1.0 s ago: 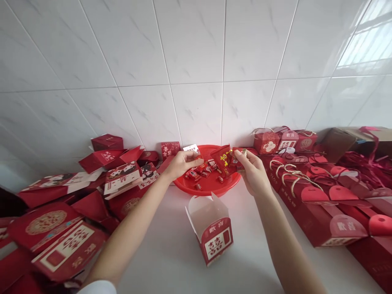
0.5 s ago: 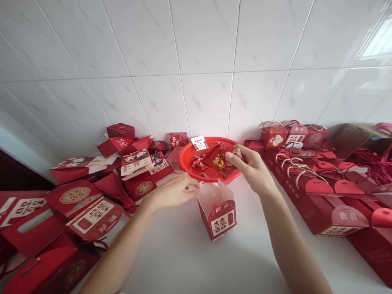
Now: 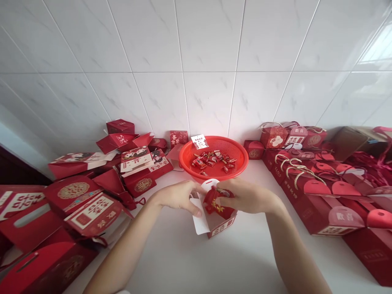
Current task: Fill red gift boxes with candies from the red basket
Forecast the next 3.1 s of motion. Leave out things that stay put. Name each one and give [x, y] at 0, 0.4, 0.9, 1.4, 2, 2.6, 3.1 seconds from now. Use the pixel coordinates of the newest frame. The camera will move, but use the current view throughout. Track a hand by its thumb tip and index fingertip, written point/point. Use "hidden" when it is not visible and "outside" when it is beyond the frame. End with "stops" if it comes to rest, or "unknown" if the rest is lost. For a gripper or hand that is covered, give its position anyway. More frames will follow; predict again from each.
left hand: [200, 219]/[216, 203] [201, 218]/[212, 202] [205, 217]/[208, 196] [208, 209]/[211, 192] [215, 198]/[219, 180] [216, 197]/[216, 195] [221, 203]/[222, 195]
right hand: [220, 198]/[224, 201] [214, 195]/[222, 193] [219, 184]/[219, 186] [229, 199]/[225, 194] [221, 211]/[218, 200] [218, 203]/[220, 193] [213, 209]/[218, 194]

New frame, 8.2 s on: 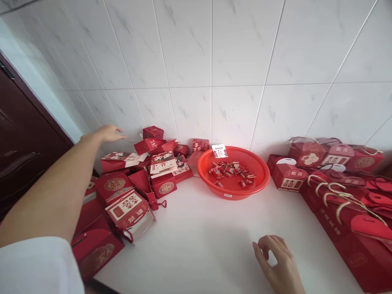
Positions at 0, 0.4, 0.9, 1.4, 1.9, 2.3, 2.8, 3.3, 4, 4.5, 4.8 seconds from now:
dark red gift box with gold emblem and red cord: [153, 133] [153, 133] [176, 159] [206, 194] [246, 240] [245, 228] [247, 229] [244, 238] [250, 241] [253, 245] [255, 243]
right hand: [255, 243]/[262, 255] [258, 232]/[260, 240] [263, 221]/[262, 229] [262, 221]/[262, 228] [289, 213]/[278, 216] [261, 226]/[269, 218] [281, 220]/[272, 212] [269, 226]/[253, 224] [275, 236]/[263, 211] [272, 230]/[265, 211] [278, 234]/[266, 211]

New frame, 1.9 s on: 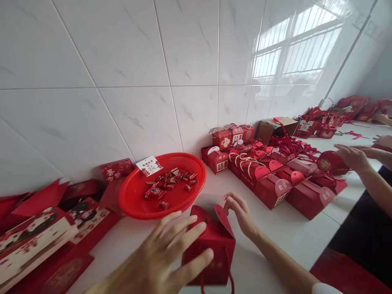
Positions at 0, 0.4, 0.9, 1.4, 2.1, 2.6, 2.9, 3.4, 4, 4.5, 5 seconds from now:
dark red gift box with gold emblem and red cord: [209, 245] [206, 233] [207, 233] [208, 243] [213, 241] [216, 241] [216, 238] [208, 236] [196, 237] stops
left hand: [175, 267]/[197, 258] [212, 292]/[220, 255] [201, 231]/[196, 246] [212, 271]/[200, 214] [216, 270]/[202, 220] [220, 275]/[204, 220] [221, 270]/[203, 218] [213, 260]/[195, 219] [183, 231]/[180, 223] [177, 211]/[175, 206] [187, 189]/[189, 182]
right hand: [228, 197]/[223, 204] [214, 225]/[218, 212] [225, 207]/[218, 204] [220, 219]/[208, 228] [226, 228]/[211, 209] [223, 222]/[213, 206] [227, 224]/[214, 206] [222, 231]/[209, 203] [214, 220]/[196, 205] [184, 170]/[184, 173] [187, 169]/[184, 168]

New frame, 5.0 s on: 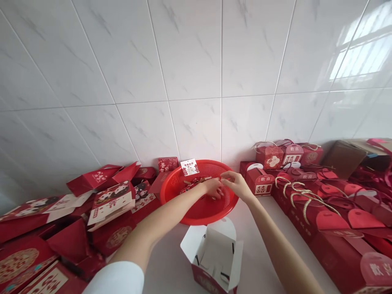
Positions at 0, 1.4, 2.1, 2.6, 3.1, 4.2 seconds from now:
slim orange-red wrapped candy: hidden hidden hidden [207, 181] [213, 200] [220, 183]
left hand: [218, 199]/[222, 192] [208, 194]/[212, 192] [209, 191]/[216, 189] [208, 190]/[206, 185] [220, 196]/[219, 193] [212, 176]/[214, 168]

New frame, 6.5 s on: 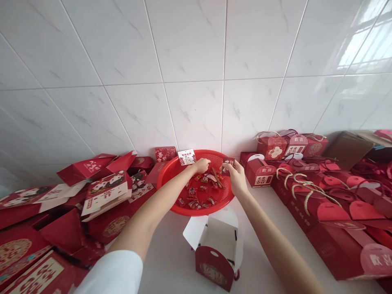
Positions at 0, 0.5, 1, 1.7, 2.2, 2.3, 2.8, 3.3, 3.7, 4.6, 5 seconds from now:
slim orange-red wrapped candy: [219, 176] [221, 176] [221, 176] [220, 175] [220, 175] [219, 175] [220, 176] [219, 177] [219, 176] [216, 169] [217, 171]
left hand: [213, 168]/[212, 166] [208, 176]/[209, 175] [204, 182]/[210, 178] [209, 174]/[212, 173] [208, 177]/[213, 178] [208, 179]/[212, 179] [199, 211]/[205, 209] [199, 189]/[201, 188] [206, 173]/[204, 181] [212, 165]/[220, 169] [214, 178]/[225, 174]

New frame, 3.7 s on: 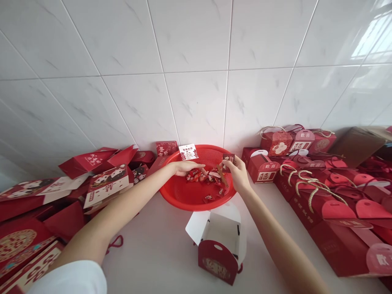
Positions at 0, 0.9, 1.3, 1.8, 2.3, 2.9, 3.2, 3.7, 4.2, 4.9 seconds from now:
dark red gift box with gold emblem and red cord: [219, 244] [219, 244] [219, 244] [219, 244] [220, 256] [218, 258] [219, 258] [230, 257] [235, 260] [232, 256]
small dark red square candy packet: [228, 162] [229, 162] [236, 159] [243, 169] [221, 220] [227, 263] [227, 263] [227, 263] hidden hidden
slim orange-red wrapped candy: [221, 171] [218, 164] [219, 166] [228, 222] [221, 256] hidden hidden hidden hidden hidden
left hand: [208, 168]/[206, 176] [214, 160]/[222, 164] [216, 174]/[228, 170] [223, 222]/[244, 216] outside/[231, 238] outside/[216, 223] [200, 268]/[210, 233] [204, 274]/[207, 278] [227, 287]/[249, 255] [235, 252]/[236, 241]
right hand: [223, 160]/[225, 162] [225, 159]/[226, 161] [232, 152]/[231, 156] [236, 161]/[235, 165] [218, 233]/[212, 224] [243, 230]/[231, 208] [244, 257]/[233, 230] [244, 249]/[238, 234] [242, 240]/[238, 227] [246, 238]/[244, 241]

